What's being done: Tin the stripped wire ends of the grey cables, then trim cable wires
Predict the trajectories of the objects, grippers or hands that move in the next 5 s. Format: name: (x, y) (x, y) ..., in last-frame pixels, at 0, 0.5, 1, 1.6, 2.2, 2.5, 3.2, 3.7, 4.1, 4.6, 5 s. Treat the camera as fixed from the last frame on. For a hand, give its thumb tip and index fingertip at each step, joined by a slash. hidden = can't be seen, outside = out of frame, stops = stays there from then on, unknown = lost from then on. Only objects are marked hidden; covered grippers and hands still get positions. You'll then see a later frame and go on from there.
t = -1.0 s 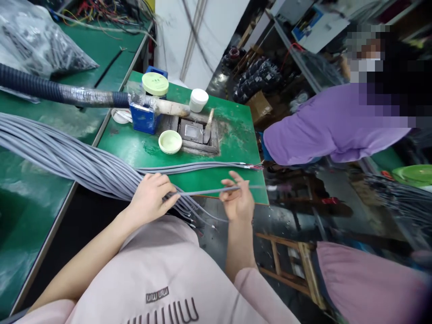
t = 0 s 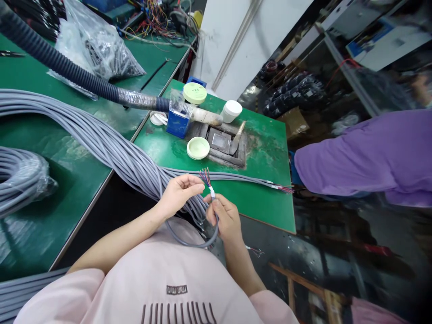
grey cable with stripped wire ends: (209, 242) (207, 240) (205, 238) (211, 237) (209, 236) (211, 235) (225, 197) (222, 192) (228, 189) (225, 182) (225, 181)
left hand: (209, 185)/(202, 185) (205, 182)/(201, 181) (208, 177)/(201, 179) (207, 186)/(208, 186) (207, 185)/(207, 187) (208, 186)/(208, 192) (192, 175)/(193, 175) stops
right hand: (214, 198)/(203, 201) (210, 196)/(200, 200) (207, 200)/(199, 197) (213, 190)/(201, 192) (210, 183)/(206, 187) (212, 184)/(207, 187) (208, 147)/(213, 158) (199, 145)/(200, 149) (210, 141)/(212, 147) (228, 142)/(229, 147) (228, 142)/(228, 147)

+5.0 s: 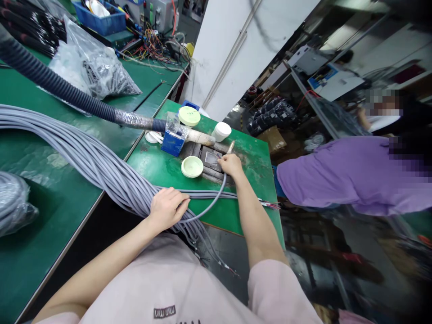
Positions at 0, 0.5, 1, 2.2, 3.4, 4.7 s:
grey cable with stripped wire ends: (217, 198) (224, 205) (217, 210) (216, 198) (206, 244) (192, 268)
left hand: (188, 200)/(188, 199) (188, 200)/(188, 199) (188, 201)/(187, 200) (188, 200)/(188, 200) (185, 186)/(182, 185) (195, 224)/(200, 226)
right hand: (219, 160)/(220, 165) (212, 158)/(215, 166) (193, 164)/(195, 168) (217, 159)/(217, 163) (186, 185)/(187, 192) (190, 201)/(187, 202)

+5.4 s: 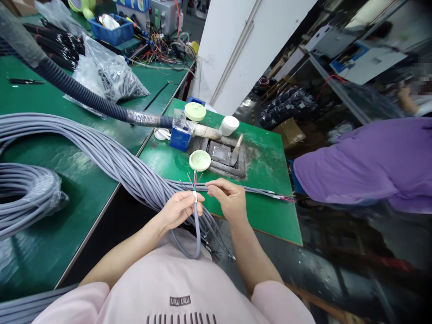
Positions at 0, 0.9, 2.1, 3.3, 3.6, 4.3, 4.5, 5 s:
grey cable with stripped wire ends: (198, 245) (203, 233) (226, 186) (221, 162) (223, 164) (222, 244) (221, 248) (215, 253)
left hand: (195, 196)/(203, 200) (194, 183)/(198, 187) (177, 178)/(181, 176) (174, 178)/(176, 168) (175, 178)/(178, 169) (207, 197)/(217, 201) (206, 199)/(214, 207) (204, 200)/(208, 208)
right hand: (208, 186)/(205, 186) (205, 197)/(194, 191) (205, 153)/(202, 154) unknown

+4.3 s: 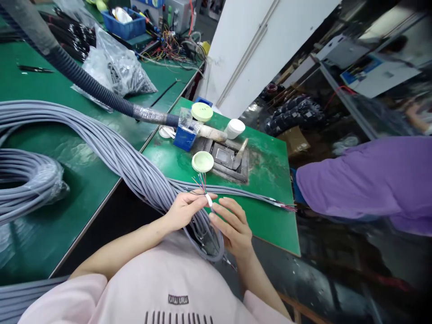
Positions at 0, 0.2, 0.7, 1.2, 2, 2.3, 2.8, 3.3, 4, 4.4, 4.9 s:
grey cable with stripped wire ends: (221, 248) (218, 252) (212, 255) (211, 254) (200, 250) (211, 250) (211, 244) (216, 241) (239, 206) (234, 201) (233, 199)
left hand: (209, 199)/(217, 204) (207, 201)/(214, 209) (205, 202)/(208, 210) (204, 201)/(206, 200) (199, 185)/(194, 189) (196, 189)/(194, 191) (196, 188)/(191, 190) (202, 186)/(195, 189) (190, 185)/(192, 183) stops
right hand: (215, 223)/(210, 216) (212, 227)/(208, 221) (211, 233)/(203, 228) (205, 214)/(199, 224) (192, 209)/(195, 223) (199, 198)/(190, 207) (196, 189)/(194, 192) (201, 183)/(202, 187) (230, 154)/(234, 159) stops

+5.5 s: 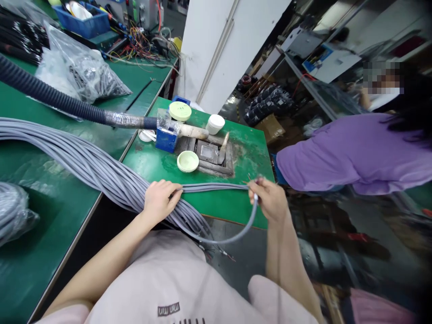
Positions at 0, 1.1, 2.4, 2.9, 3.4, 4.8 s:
grey cable with stripped wire ends: (246, 229) (243, 194) stops
grey cable with stripped wire ends: hidden (245, 206) (211, 205) (209, 205) (205, 206) (214, 231)
left hand: (181, 191)/(181, 190) (209, 214)/(208, 206) (193, 184)/(192, 183) (195, 187)/(192, 187) (191, 183)/(190, 182) (202, 204)/(202, 201)
right hand: (247, 183)/(249, 188) (239, 205)/(230, 208) (211, 206)/(206, 216) (208, 206)/(204, 215) (204, 208)/(202, 216) (200, 195)/(202, 204)

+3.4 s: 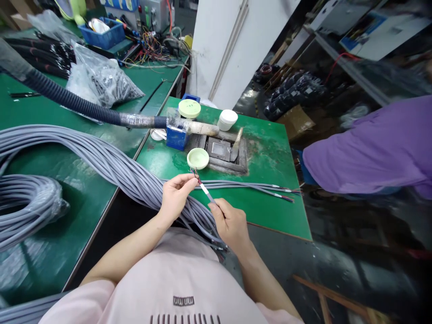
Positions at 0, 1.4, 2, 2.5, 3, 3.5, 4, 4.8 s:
grey cable with stripped wire ends: (213, 202) (220, 226) (221, 225) (240, 204) (237, 200) (223, 222) (224, 222) (237, 201)
left hand: (198, 178)/(197, 177) (207, 198)/(209, 196) (198, 181)/(194, 189) (189, 185)/(191, 184) (189, 185)/(191, 184) (194, 172)/(196, 175) (193, 172)/(194, 178) (182, 180)/(184, 178)
right hand: (212, 204)/(210, 212) (207, 190)/(209, 199) (200, 181)/(203, 186) (203, 154)/(207, 159) (199, 155)/(203, 159) (197, 171)/(199, 176) (197, 171)/(198, 176) (199, 155)/(202, 159)

